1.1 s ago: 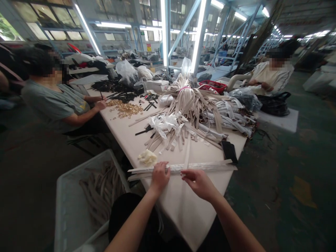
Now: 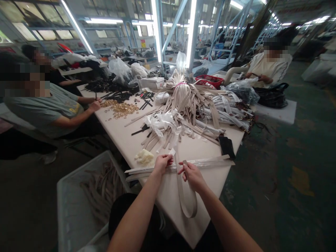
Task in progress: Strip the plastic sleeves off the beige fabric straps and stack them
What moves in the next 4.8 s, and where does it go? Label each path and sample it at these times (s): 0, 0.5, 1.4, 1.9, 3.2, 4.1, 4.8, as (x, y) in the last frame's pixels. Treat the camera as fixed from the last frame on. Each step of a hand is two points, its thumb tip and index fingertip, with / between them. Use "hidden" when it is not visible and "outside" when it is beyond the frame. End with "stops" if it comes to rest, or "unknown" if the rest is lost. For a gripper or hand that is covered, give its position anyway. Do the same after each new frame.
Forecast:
beige fabric strap: (188, 212) (184, 211) (185, 211) (185, 210) (185, 211) (185, 209) (181, 202)
clear plastic sleeve: (173, 145) (175, 148) (177, 149) (178, 150) (181, 151) (181, 151) (178, 149)
left hand: (174, 155)/(172, 158) (174, 159)/(174, 163) (174, 156)/(176, 161) (174, 157)/(176, 162) (177, 160)/(179, 163) (177, 160)/(179, 161) (175, 158)/(175, 158)
right hand: (184, 165)/(181, 165) (176, 169)/(173, 174) (175, 169)/(173, 176) (175, 169)/(173, 177) (178, 170)/(176, 177) (178, 168)/(177, 177) (176, 170)/(174, 176)

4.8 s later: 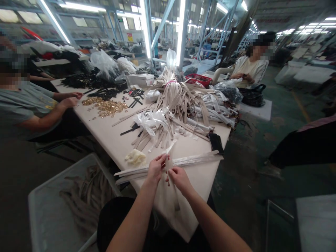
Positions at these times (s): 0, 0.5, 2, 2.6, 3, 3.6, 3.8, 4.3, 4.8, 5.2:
beige fabric strap: (175, 200) (177, 191) (173, 193) (169, 195) (178, 184) (170, 181) (165, 175) (170, 170) stops
clear plastic sleeve: (171, 147) (167, 142) (154, 146) (142, 161) (123, 156) (134, 159) (139, 156) (139, 160) (140, 159) (145, 160)
left hand: (167, 156)/(167, 156) (170, 158)/(171, 158) (169, 171)/(170, 173) (127, 145)/(130, 143) (88, 152)/(81, 152) (148, 161)/(152, 165) (156, 162)/(160, 167) (156, 159)/(162, 161) (152, 157)/(157, 159) (161, 160)/(167, 163)
right hand: (169, 168)/(167, 175) (169, 167)/(168, 172) (170, 167)/(168, 170) (163, 180)/(162, 188) (174, 171)/(174, 175) (162, 177)/(163, 184) (164, 173)/(165, 182) (169, 169)/(170, 177) (173, 168)/(176, 177) (172, 169)/(173, 177)

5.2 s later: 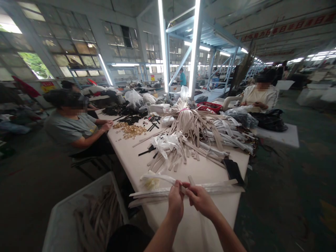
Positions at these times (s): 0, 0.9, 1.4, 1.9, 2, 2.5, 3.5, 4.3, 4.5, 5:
beige fabric strap: (186, 190) (187, 195) (187, 189) (192, 193) (193, 194) (189, 194) (183, 195) (184, 189) stops
clear plastic sleeve: (163, 178) (163, 181) (167, 181) (173, 187) (175, 188) (178, 191) (172, 194) (173, 190) (174, 190) (176, 190)
left hand: (177, 181)/(182, 184) (179, 186)/(184, 188) (186, 186)/(195, 187) (197, 191)/(204, 187) (200, 195)/(204, 188) (165, 186)/(166, 182) (194, 202)/(193, 200) (190, 192)/(192, 194) (189, 191)/(191, 192) (195, 192)/(196, 192)
right hand: (187, 191)/(187, 200) (190, 196)/(192, 204) (192, 192)/(193, 202) (200, 192)/(202, 202) (202, 193)/(202, 201) (215, 200)/(218, 204) (203, 199)/(207, 203) (206, 190)/(207, 194) (213, 193)/(213, 196) (211, 192)/(210, 191)

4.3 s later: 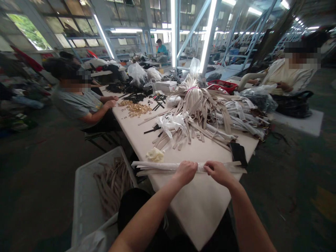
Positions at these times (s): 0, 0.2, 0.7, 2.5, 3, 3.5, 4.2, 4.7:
clear plastic sleeve: (176, 166) (177, 166) (178, 166) (184, 164) stops
beige fabric strap: hidden hidden hidden (188, 132) (195, 143) (191, 150) (188, 194) (187, 196)
right hand: (209, 168)/(210, 172) (216, 171)/(215, 174) (214, 171)/(212, 170) (193, 144)/(192, 146) (207, 160)/(206, 164) (200, 164)/(202, 162) (182, 172)/(183, 176) (181, 176)/(184, 180)

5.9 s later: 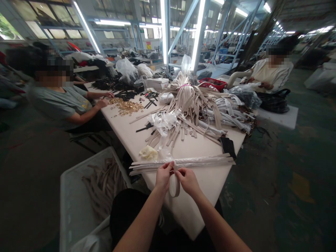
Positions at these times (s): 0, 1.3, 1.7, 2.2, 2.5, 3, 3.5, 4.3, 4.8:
beige fabric strap: (175, 190) (185, 181) (185, 181) (186, 177) (186, 177) (189, 176) (187, 172) (189, 167) (186, 158)
clear plastic sleeve: (170, 150) (169, 150) (169, 155) (160, 152) (166, 154) (167, 154) (163, 147) (166, 148) (170, 153)
left hand: (174, 163)/(173, 164) (178, 165)/(177, 167) (175, 160)/(181, 166) (173, 160)/(178, 165) (178, 162)/(183, 168) (178, 160)/(184, 161) (179, 153)/(183, 161) (189, 157)/(192, 167) (203, 164)/(208, 169)
right hand: (176, 172)/(174, 176) (181, 170)/(180, 176) (182, 174)/(181, 181) (182, 175)/(181, 180) (183, 173)/(183, 181) (185, 173)/(183, 179) (189, 174)/(186, 178) (193, 173)/(189, 176) (200, 173)/(194, 175)

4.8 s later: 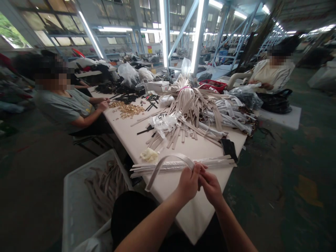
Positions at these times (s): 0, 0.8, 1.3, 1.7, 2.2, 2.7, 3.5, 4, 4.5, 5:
beige fabric strap: (185, 160) (179, 161) (180, 167) (180, 169) (185, 141) (173, 140) (179, 158) (180, 160) (175, 159) (173, 157)
clear plastic sleeve: (169, 155) (166, 162) (169, 167) (170, 169) (176, 141) (164, 139) (170, 158) (171, 160) (169, 159) (168, 157)
left hand: (201, 166)/(207, 171) (194, 162)/(199, 170) (185, 160)/(190, 170) (189, 161)/(195, 173) (207, 143)/(209, 143) (130, 125)/(132, 124) (183, 165)/(185, 156) (191, 162)/(194, 158) (188, 158)/(190, 158) (189, 157)/(190, 155)
right hand: (198, 175)/(193, 177) (198, 174)/(195, 178) (205, 175)/(203, 181) (202, 174)/(202, 181) (206, 151)/(201, 153) (215, 149)/(216, 153) (206, 159)/(209, 161) (206, 160)/(206, 162) (206, 159)/(209, 163) (204, 157)/(206, 161)

